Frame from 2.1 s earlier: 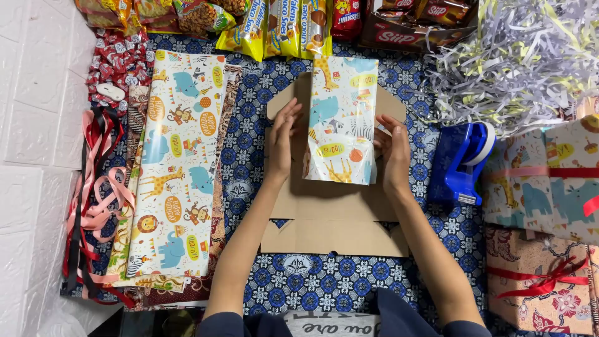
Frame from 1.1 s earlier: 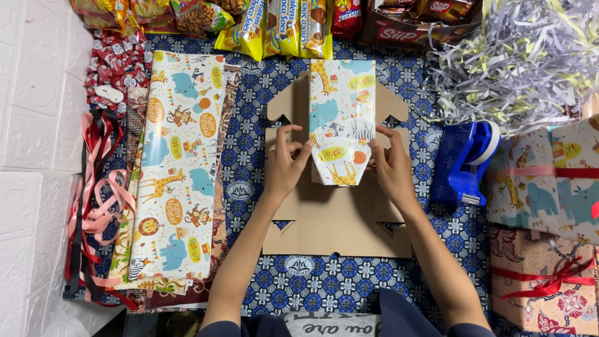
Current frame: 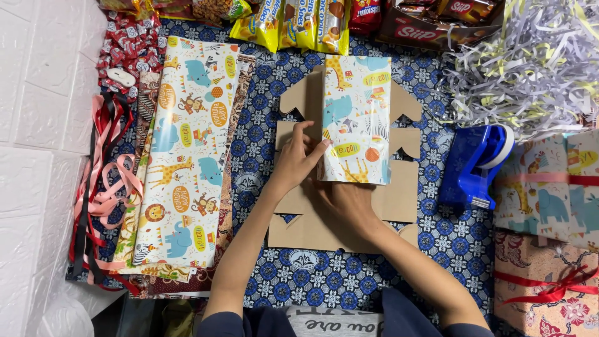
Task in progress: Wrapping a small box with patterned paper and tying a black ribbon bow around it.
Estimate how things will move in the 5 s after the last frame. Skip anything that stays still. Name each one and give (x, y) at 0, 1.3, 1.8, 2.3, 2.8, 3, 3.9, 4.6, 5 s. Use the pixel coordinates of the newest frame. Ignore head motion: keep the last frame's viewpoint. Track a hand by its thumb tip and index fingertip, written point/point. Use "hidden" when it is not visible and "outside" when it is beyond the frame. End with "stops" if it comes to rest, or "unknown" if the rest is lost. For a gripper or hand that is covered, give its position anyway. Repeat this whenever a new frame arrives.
left hand: (327, 143)/(313, 126) (328, 142)/(314, 126) (321, 140)/(311, 125) (323, 142)/(316, 155) (331, 144)/(314, 169) (341, 151)/(317, 169) (345, 162)/(334, 170) (345, 166)/(335, 171) (339, 164)/(325, 172)
right hand: (313, 185)/(327, 177) (318, 191)/(327, 194) (385, 174)/(381, 184) (383, 151)/(379, 158) (375, 155)/(380, 155) (367, 157)/(381, 153) (356, 163)/(359, 160) (362, 156)/(362, 154) (368, 161)/(385, 160)

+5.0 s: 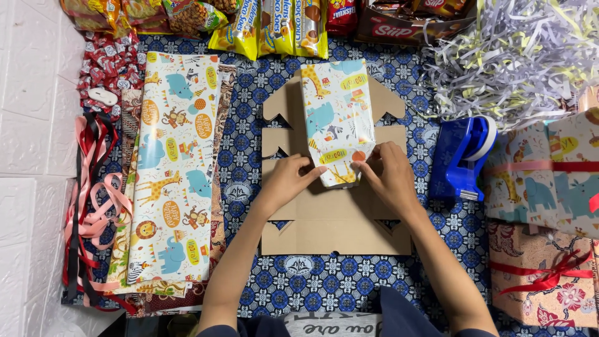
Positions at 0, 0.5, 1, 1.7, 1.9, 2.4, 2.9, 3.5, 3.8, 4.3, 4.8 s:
small box wrapped in animal-print paper: (338, 115) (337, 113) (338, 108) (338, 108) (338, 107) (337, 108) (337, 108) (349, 171) (349, 188) (348, 197) (347, 196)
left hand: (325, 167)/(313, 176) (311, 152)/(332, 133) (318, 149)/(338, 149) (320, 159)/(328, 153) (316, 161)/(325, 156) (314, 162)/(324, 158) (326, 165)/(321, 156) (329, 202)/(321, 177) (330, 217)/(311, 187) (318, 230)/(313, 215) (315, 226)/(318, 218)
right hand: (355, 162)/(372, 159) (370, 152)/(359, 128) (364, 149)/(345, 154) (360, 150)/(353, 156) (359, 152)/(354, 157) (356, 158)/(346, 156) (358, 169)/(353, 159) (370, 179)/(367, 182) (379, 206)/(367, 177) (377, 228)/(378, 211) (367, 228)/(376, 216)

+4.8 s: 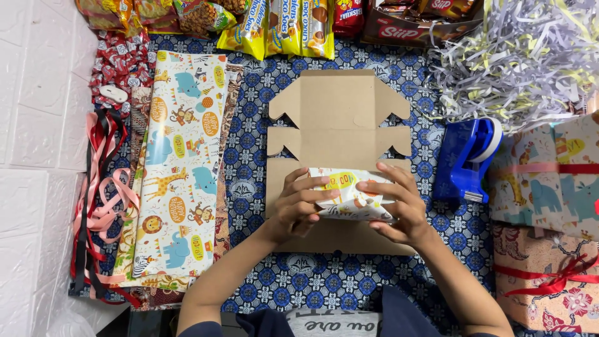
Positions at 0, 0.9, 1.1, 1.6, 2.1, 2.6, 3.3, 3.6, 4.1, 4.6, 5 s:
left hand: (317, 223)/(320, 216) (326, 216)/(332, 209) (326, 217)/(334, 212) (318, 226)/(313, 209) (315, 221)/(315, 212) (316, 213)/(318, 205) (323, 206)/(330, 193) (320, 201)/(337, 180) (319, 198)/(341, 174) (325, 198)/(351, 163) (354, 211)/(349, 161)
right hand: (369, 226)/(378, 214) (368, 214)/(364, 215) (371, 223)/(375, 207) (378, 226)/(381, 211) (373, 217)/(373, 210) (375, 214)/(383, 202) (375, 210)/(362, 198) (377, 205)/(355, 188) (387, 193)/(356, 178) (388, 194)/(357, 168) (387, 193)/(358, 162)

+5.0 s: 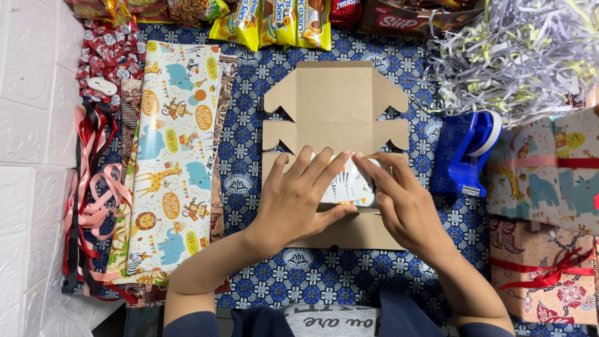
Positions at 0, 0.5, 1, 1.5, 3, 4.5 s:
small box wrapped in animal-print paper: (347, 182) (349, 184) (351, 176) (351, 162) (346, 160) (347, 158)
left hand: (352, 208)/(347, 157) (345, 210)/(345, 154) (353, 203)/(348, 149) (348, 198)/(341, 129) (317, 182)/(306, 166) (320, 163)/(326, 160)
right hand: (386, 189)/(357, 158) (353, 213)/(358, 156) (360, 204)/(357, 148) (359, 189)/(362, 127) (365, 182)/(383, 167) (368, 180)/(355, 171)

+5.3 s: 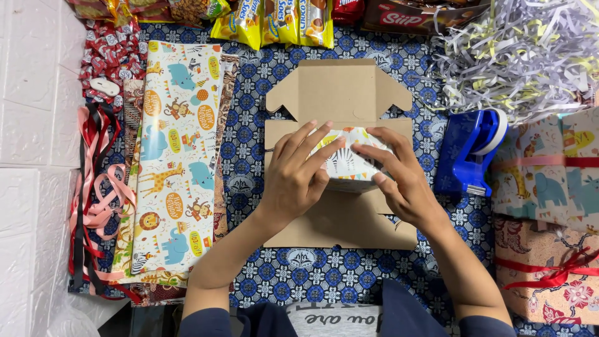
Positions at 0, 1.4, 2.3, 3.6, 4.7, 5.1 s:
small box wrapped in animal-print paper: (351, 157) (349, 163) (344, 118) stops
left hand: (321, 162)/(345, 139) (347, 190)/(351, 130) (338, 158)/(345, 150) (330, 170)/(345, 155) stops
right hand: (377, 174)/(357, 146) (361, 191)/(358, 136) (351, 166)/(352, 151) (492, 181)/(484, 174) (473, 197)/(470, 206) (474, 197)/(472, 207)

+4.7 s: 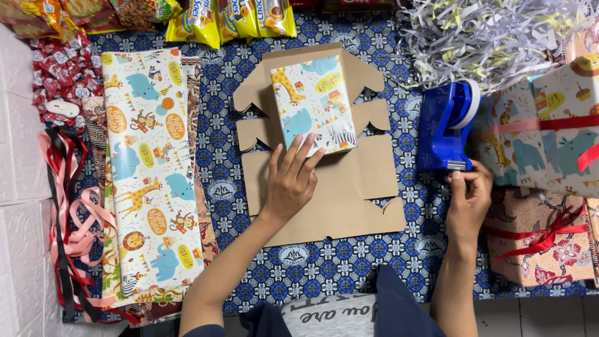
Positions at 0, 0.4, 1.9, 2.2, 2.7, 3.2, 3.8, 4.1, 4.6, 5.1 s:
small box wrapped in animal-print paper: (313, 106) (313, 107) (313, 107) (313, 108) (312, 107) (313, 108) (311, 110) (313, 108) (320, 115) (314, 124)
left hand: (309, 165)/(322, 149) (308, 165)/(322, 148) (305, 165)/(324, 149) (305, 165)/(322, 150) (305, 166)/(321, 149) (306, 168)/(321, 148) (308, 170)/(318, 148) (300, 164)/(299, 134) (285, 156)/(288, 126) (294, 159)/(277, 121)
right hand: (457, 172)/(455, 181) (458, 172)/(457, 182) (332, 157)/(332, 153) (331, 154)/(332, 149) (329, 155)/(331, 143) (332, 153)/(332, 150) (344, 147)/(339, 122) (355, 136)/(351, 117) (320, 178)/(313, 158) (355, 152)/(351, 122)

